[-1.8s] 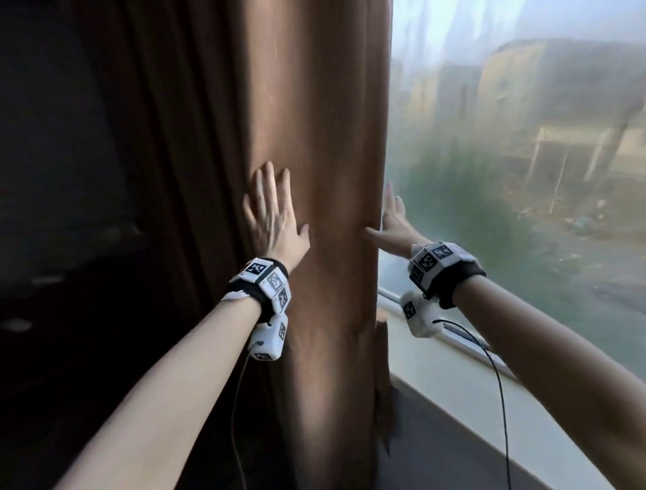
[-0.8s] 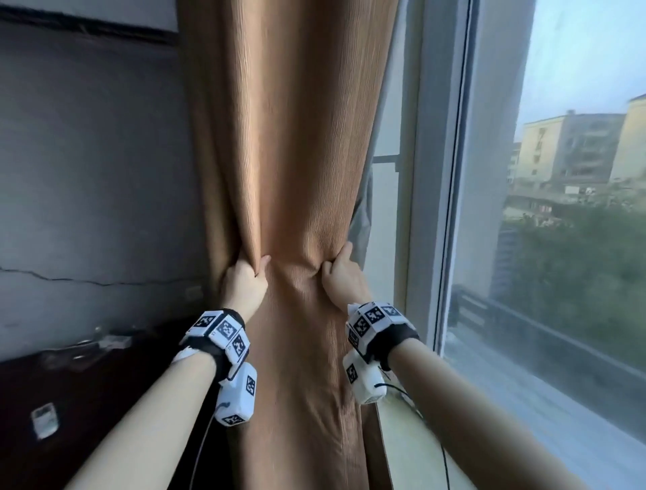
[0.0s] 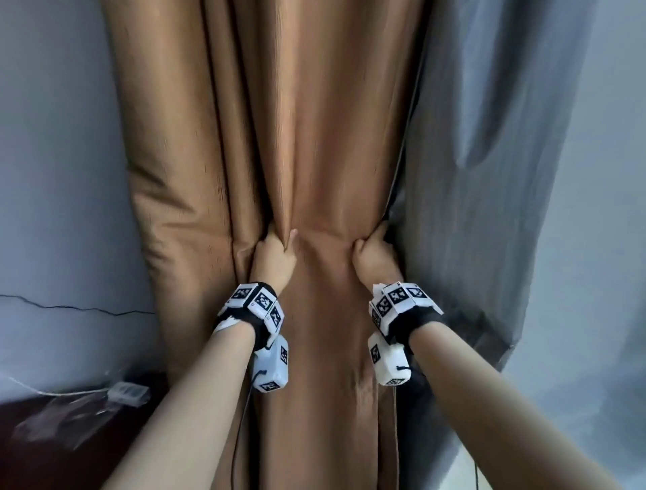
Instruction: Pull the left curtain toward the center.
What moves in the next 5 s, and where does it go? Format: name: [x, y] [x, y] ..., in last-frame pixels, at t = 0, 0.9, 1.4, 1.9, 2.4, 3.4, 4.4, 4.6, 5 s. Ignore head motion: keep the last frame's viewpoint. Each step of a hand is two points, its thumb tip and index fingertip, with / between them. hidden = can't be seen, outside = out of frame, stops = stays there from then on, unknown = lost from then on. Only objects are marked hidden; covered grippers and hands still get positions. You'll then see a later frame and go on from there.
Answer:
brown curtain: [293, 227] [289, 227] [297, 236] [332, 291] [354, 346] [314, 278] [312, 331] [322, 372] [312, 390]
left hand: [293, 228]/[282, 229] [287, 196]/[282, 191] [293, 218]/[285, 213] [309, 304]/[266, 286] [494, 382]/[349, 263] [422, 433]/[357, 370] [370, 443]/[408, 374] outside/[412, 421] outside/[401, 470]
right hand: [364, 240]/[388, 221] [335, 206]/[351, 194] [346, 235]/[366, 221] [403, 342]/[423, 302] outside/[386, 489] [463, 435]/[459, 380] [602, 442]/[598, 429] outside outside

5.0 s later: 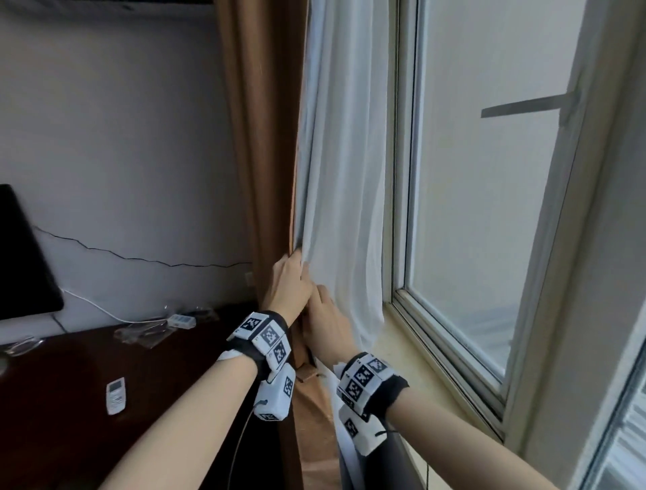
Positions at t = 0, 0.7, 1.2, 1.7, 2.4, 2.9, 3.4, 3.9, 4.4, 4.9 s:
brown curtain: [273, 217] [251, 205] [246, 210] [259, 210] [256, 221] [249, 221] [249, 215] [255, 205] [256, 212] [252, 224]
white sheer curtain: [343, 232] [315, 223] [311, 231] [324, 232] [322, 246] [310, 247] [315, 240] [322, 231] [321, 236] [312, 249]
left hand: [305, 262]/[305, 252] [264, 264]/[281, 242] [259, 263]/[270, 237] [286, 253]/[286, 274] [277, 269]/[286, 239] [265, 270]/[287, 253] [266, 267]/[281, 249] [296, 238]/[288, 272] [295, 258]/[285, 270] [289, 257]/[282, 268]
right hand: [304, 312]/[303, 274] [326, 265]/[339, 249] [343, 265]/[354, 284] [296, 283]/[309, 296] [338, 264]/[346, 255] [329, 260]/[340, 274] [337, 280]/[356, 297] [286, 289]/[303, 300] [335, 259]/[333, 268] [314, 270]/[300, 270]

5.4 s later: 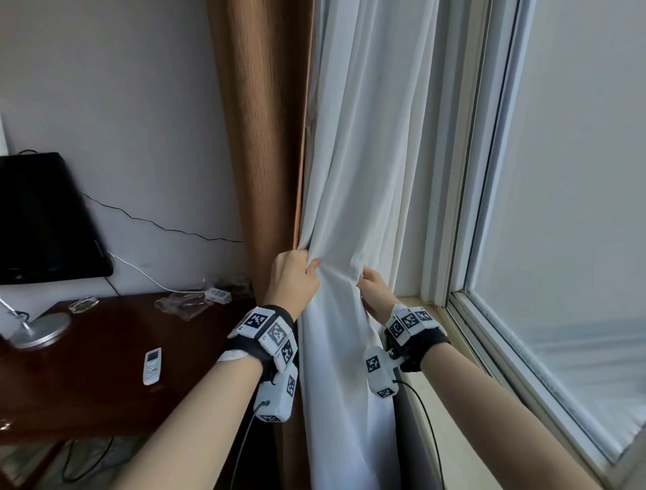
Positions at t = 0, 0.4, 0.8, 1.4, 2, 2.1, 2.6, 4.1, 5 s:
brown curtain: [271, 212] [265, 207] [268, 197] [281, 204] [283, 215] [279, 216] [273, 198] [257, 203] [284, 204]
white sheer curtain: [351, 242] [356, 238] [362, 230] [370, 240] [368, 248] [364, 249] [357, 227] [350, 232] [366, 236]
left hand: [316, 259]/[307, 274] [305, 257]/[296, 269] [303, 260]/[300, 268] [322, 278]/[317, 283] [347, 262]/[328, 259] [338, 259]/[322, 258] [325, 255]/[314, 259] [301, 257]/[298, 258] [378, 256]/[342, 260]
right hand: [342, 282]/[336, 278] [382, 272]/[402, 290] [385, 298]/[404, 315] [347, 298]/[351, 300] [331, 323]/[329, 296] [335, 326]/[337, 320] [363, 267]/[400, 248] [366, 280]/[362, 285] [333, 300]/[331, 304]

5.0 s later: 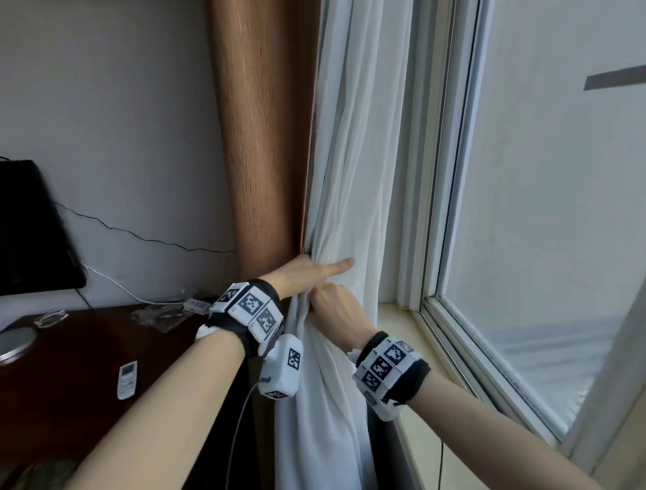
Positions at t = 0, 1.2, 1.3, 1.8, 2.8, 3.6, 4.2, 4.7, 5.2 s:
brown curtain: [270, 212] [246, 211] [246, 208] [259, 207] [266, 210] [262, 210] [265, 226] [259, 223] [268, 215]
white sheer curtain: [345, 242] [326, 246] [328, 242] [331, 233] [346, 240] [345, 252] [327, 255] [332, 262] [344, 252]
left hand: [356, 259]/[324, 265] [296, 250]/[282, 255] [296, 250]/[282, 256] [309, 251]/[299, 259] [311, 254]/[305, 260] [318, 256]/[303, 255] [319, 253]/[306, 251] [312, 250]/[299, 252] [323, 251]/[311, 258]
right hand: [315, 301]/[313, 306] [334, 442]/[332, 454] [348, 378]/[337, 380] [316, 269]/[313, 264] [305, 287]/[324, 297] [325, 337]/[332, 345] [326, 272]/[315, 275] [343, 278]/[354, 292] [338, 315]/[349, 328]

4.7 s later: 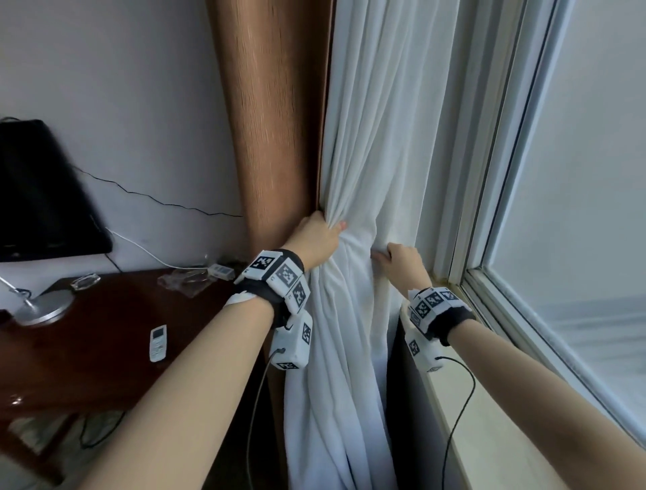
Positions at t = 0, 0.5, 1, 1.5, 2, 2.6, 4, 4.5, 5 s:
brown curtain: [281, 187] [291, 177] [292, 173] [278, 178] [273, 190] [285, 161] [285, 175] [277, 162] [273, 160]
white sheer curtain: [366, 232] [384, 221] [381, 216] [367, 223] [367, 235] [393, 205] [355, 217] [363, 202] [359, 201]
left hand: [344, 219]/[327, 221] [358, 220]/[342, 228] [353, 240]/[338, 236] [329, 233]/[319, 229] [323, 234]/[314, 230] [347, 240]/[338, 233] [344, 236]/[333, 234] [330, 238]/[328, 236] [328, 233]/[322, 226]
right hand: [378, 251]/[391, 266] [377, 298]/[390, 314] [340, 314]/[343, 306] [409, 233]/[439, 223] [416, 241]/[424, 257] [389, 287]/[392, 288] [363, 286]/[357, 269] [374, 245]/[377, 240] [441, 268]/[446, 282]

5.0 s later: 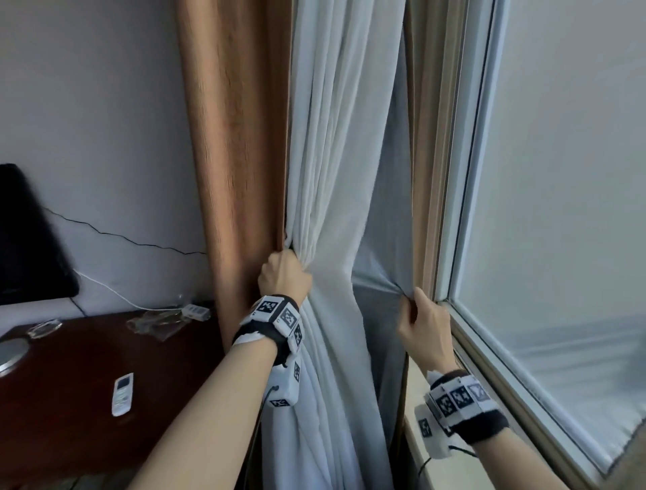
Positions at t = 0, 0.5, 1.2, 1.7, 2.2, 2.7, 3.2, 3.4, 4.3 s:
brown curtain: [246, 207] [276, 201] [284, 233] [289, 247] [288, 264] [287, 251] [292, 192] [287, 206] [297, 216]
white sheer curtain: [328, 242] [327, 211] [331, 234] [313, 454] [302, 454] [301, 451] [362, 157] [359, 167] [315, 327]
left hand: [299, 273]/[294, 266] [329, 280]/[318, 274] [333, 274]/[321, 271] [329, 278]/[329, 274] [330, 278]/[333, 272] [336, 279]/[335, 277] [348, 271]/[347, 274] [349, 273]/[343, 272] [301, 345]/[310, 345]
right hand: [405, 303]/[409, 317] [338, 344]/[324, 325] [363, 403]/[359, 393] outside outside [380, 409]/[370, 396] [319, 230]/[350, 214] [334, 233]/[337, 230] [348, 239]/[341, 238]

